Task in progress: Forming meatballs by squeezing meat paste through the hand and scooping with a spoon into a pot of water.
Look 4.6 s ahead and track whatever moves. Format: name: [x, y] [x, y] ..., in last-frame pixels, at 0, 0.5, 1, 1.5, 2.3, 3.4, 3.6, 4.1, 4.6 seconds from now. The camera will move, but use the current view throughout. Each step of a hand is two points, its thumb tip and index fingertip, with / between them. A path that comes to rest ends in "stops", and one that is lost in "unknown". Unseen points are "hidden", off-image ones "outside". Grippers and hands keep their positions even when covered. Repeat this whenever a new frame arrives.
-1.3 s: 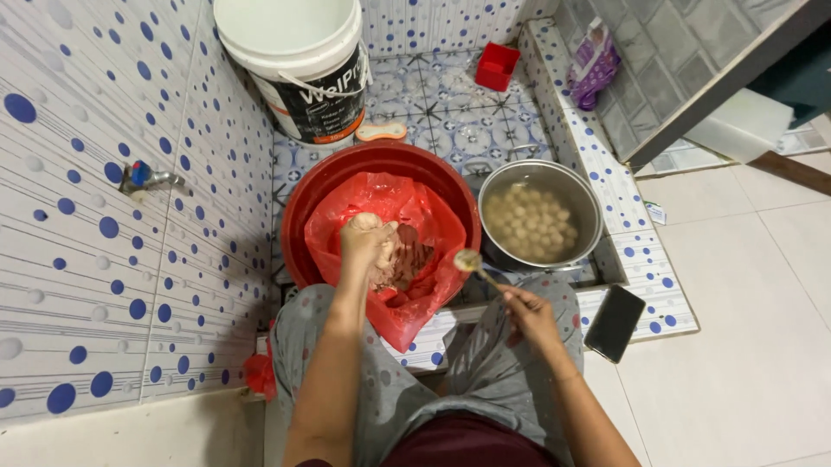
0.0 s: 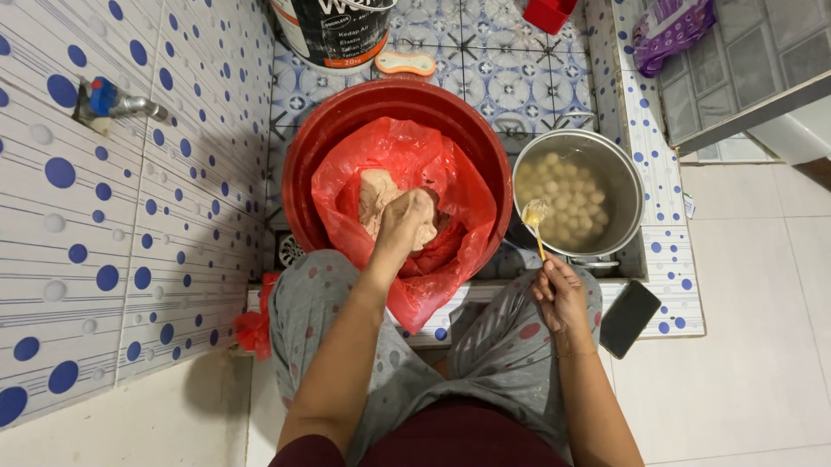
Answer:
gold spoon: [538, 231] [538, 231] [538, 231] [537, 231] [468, 208] [532, 221] [564, 208] [549, 219] [500, 242]
raw meatball: hidden hidden hidden [416, 210] [428, 214] [518, 196] [553, 193] hidden hidden
left hand: [427, 206]/[426, 213] [440, 210]/[432, 213] [442, 208]/[437, 204] [442, 216]/[432, 222] [456, 225]/[446, 217] [430, 226]/[430, 226] [431, 227]/[431, 227] [435, 228]/[432, 231] [444, 214]/[428, 225]
right hand: [548, 263]/[543, 250] [548, 263]/[543, 251] [549, 263]/[544, 251] [548, 263]/[543, 251] [503, 246]/[491, 232] [554, 240]/[550, 244] [578, 223]/[575, 219] [568, 228]/[563, 223] [525, 262]/[521, 262]

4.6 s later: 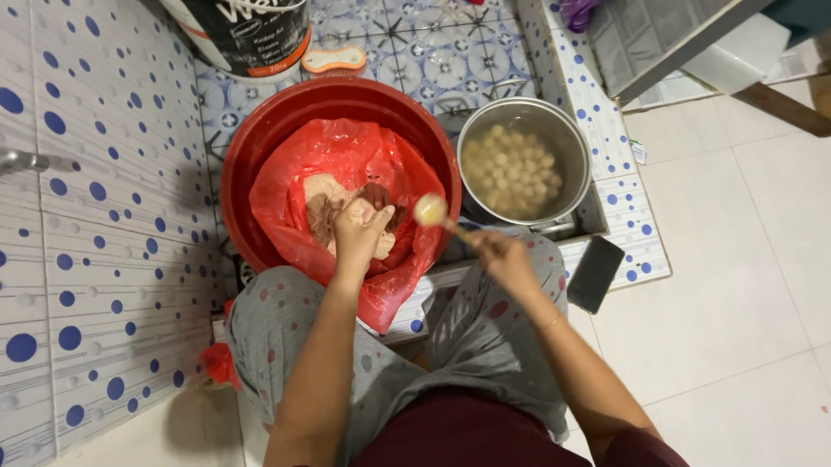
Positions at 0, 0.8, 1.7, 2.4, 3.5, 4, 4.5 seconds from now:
gold spoon: [448, 224] [427, 237] [465, 195] stops
left hand: [385, 207]/[371, 221] [356, 196]/[360, 205] [388, 204]/[362, 202] [392, 219]/[380, 220] [393, 216]/[376, 221] [392, 214]/[381, 206] [399, 222]/[382, 228]
right hand: [475, 240]/[472, 240] [460, 251]/[453, 246] [482, 217]/[477, 208] stops

